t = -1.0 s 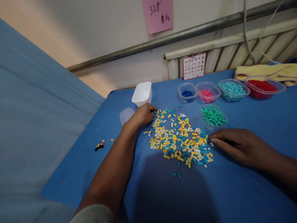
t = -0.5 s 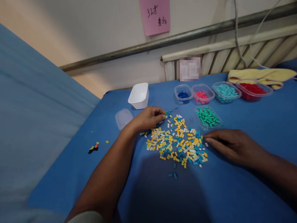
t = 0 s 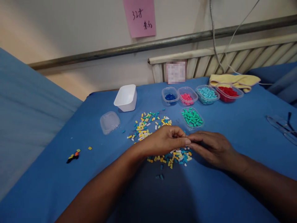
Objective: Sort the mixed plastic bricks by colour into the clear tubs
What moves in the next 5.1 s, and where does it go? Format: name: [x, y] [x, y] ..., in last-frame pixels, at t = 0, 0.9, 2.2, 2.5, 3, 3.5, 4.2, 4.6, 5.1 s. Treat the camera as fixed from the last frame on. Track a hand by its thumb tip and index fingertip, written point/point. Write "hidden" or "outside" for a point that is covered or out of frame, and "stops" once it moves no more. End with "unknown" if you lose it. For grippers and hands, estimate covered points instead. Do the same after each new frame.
left hand: [195, 145]/[187, 145] [145, 112]/[147, 110] [143, 123]/[147, 123] [143, 126]/[149, 125] [143, 128]/[145, 129] [154, 125]/[155, 123] [158, 108]/[162, 106] [147, 116]/[151, 116] [144, 120]/[144, 121]
right hand: [190, 146]/[184, 142] [203, 118]/[200, 115] [197, 141]/[191, 139] [197, 142]/[191, 140] [197, 143]/[191, 141] [193, 141]/[188, 142] [193, 140]/[188, 141] [192, 141]/[188, 141] [194, 142]/[189, 142]

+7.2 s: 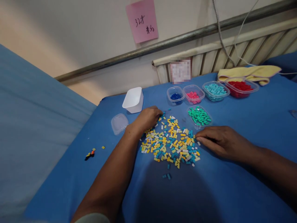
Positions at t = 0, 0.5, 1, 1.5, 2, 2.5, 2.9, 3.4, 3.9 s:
left hand: [158, 115]/[162, 116] [164, 113]/[166, 113] [192, 109]/[194, 109] [154, 114]/[157, 114] [156, 117]/[155, 119] [195, 115]/[197, 114] [165, 115]/[163, 110] [172, 116]/[172, 109] [170, 148]/[177, 139]
right hand: [199, 140]/[195, 142] [198, 140]/[195, 141] [199, 137]/[195, 139] [199, 139]/[195, 140] [199, 139]/[195, 140] [204, 130]/[200, 130] [210, 126]/[206, 126] [208, 125]/[209, 118] [199, 129]/[206, 111]

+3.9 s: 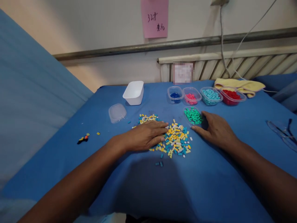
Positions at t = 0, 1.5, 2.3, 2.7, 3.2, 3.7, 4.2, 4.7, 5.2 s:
clear tub of green bricks: [193, 116] [155, 102] [157, 98] stops
empty clear plastic tub: [117, 113] [117, 113] [117, 113] [117, 114] [125, 108] [165, 113] [201, 119] [197, 120] [197, 120]
clear tub of pink bricks: [192, 97] [192, 97] [192, 97] [192, 97] [192, 97] [192, 97] [192, 97] [194, 94] [186, 91]
clear tub of dark blue bricks: [175, 95] [175, 95] [175, 95] [175, 95] [175, 95] [175, 95] [175, 95] [173, 91] [168, 88]
pile of yellow, white and teal bricks: [166, 135] [163, 138] [162, 142] [165, 136] stops
left hand: [164, 139]/[172, 133] [149, 135]/[155, 126] [148, 134]/[152, 131] [120, 121]/[120, 120] [128, 121]/[127, 120] [158, 146]/[162, 142] [152, 134]/[156, 129] [196, 102]/[196, 93] [183, 96]/[183, 95]
right hand: [192, 127]/[199, 113] [153, 108]/[162, 104] [152, 120]/[154, 122] [165, 127]/[166, 123] [195, 112]/[194, 114] [171, 121]/[172, 114] [209, 114]/[209, 114] [209, 111]/[206, 114] [207, 112]/[204, 113]

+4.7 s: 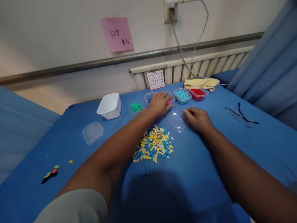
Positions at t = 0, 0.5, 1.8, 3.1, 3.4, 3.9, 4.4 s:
clear tub of pink bricks: [169, 99] [162, 97] [168, 98] stops
pile of yellow, white and teal bricks: [152, 144] [152, 144] [152, 144] [142, 143] [149, 145] [144, 149] [143, 152]
left hand: [172, 106]/[170, 98] [161, 102]/[161, 101] [161, 103]/[159, 97] [179, 165]/[181, 147] [146, 158]/[149, 143] [146, 152]/[141, 137] [154, 194]/[149, 162]
right hand: [184, 111]/[183, 114] [183, 112]/[182, 114] [183, 112]/[181, 114] [185, 114]/[183, 114] [189, 112]/[187, 112] [147, 151]/[144, 138] [157, 198]/[154, 160]

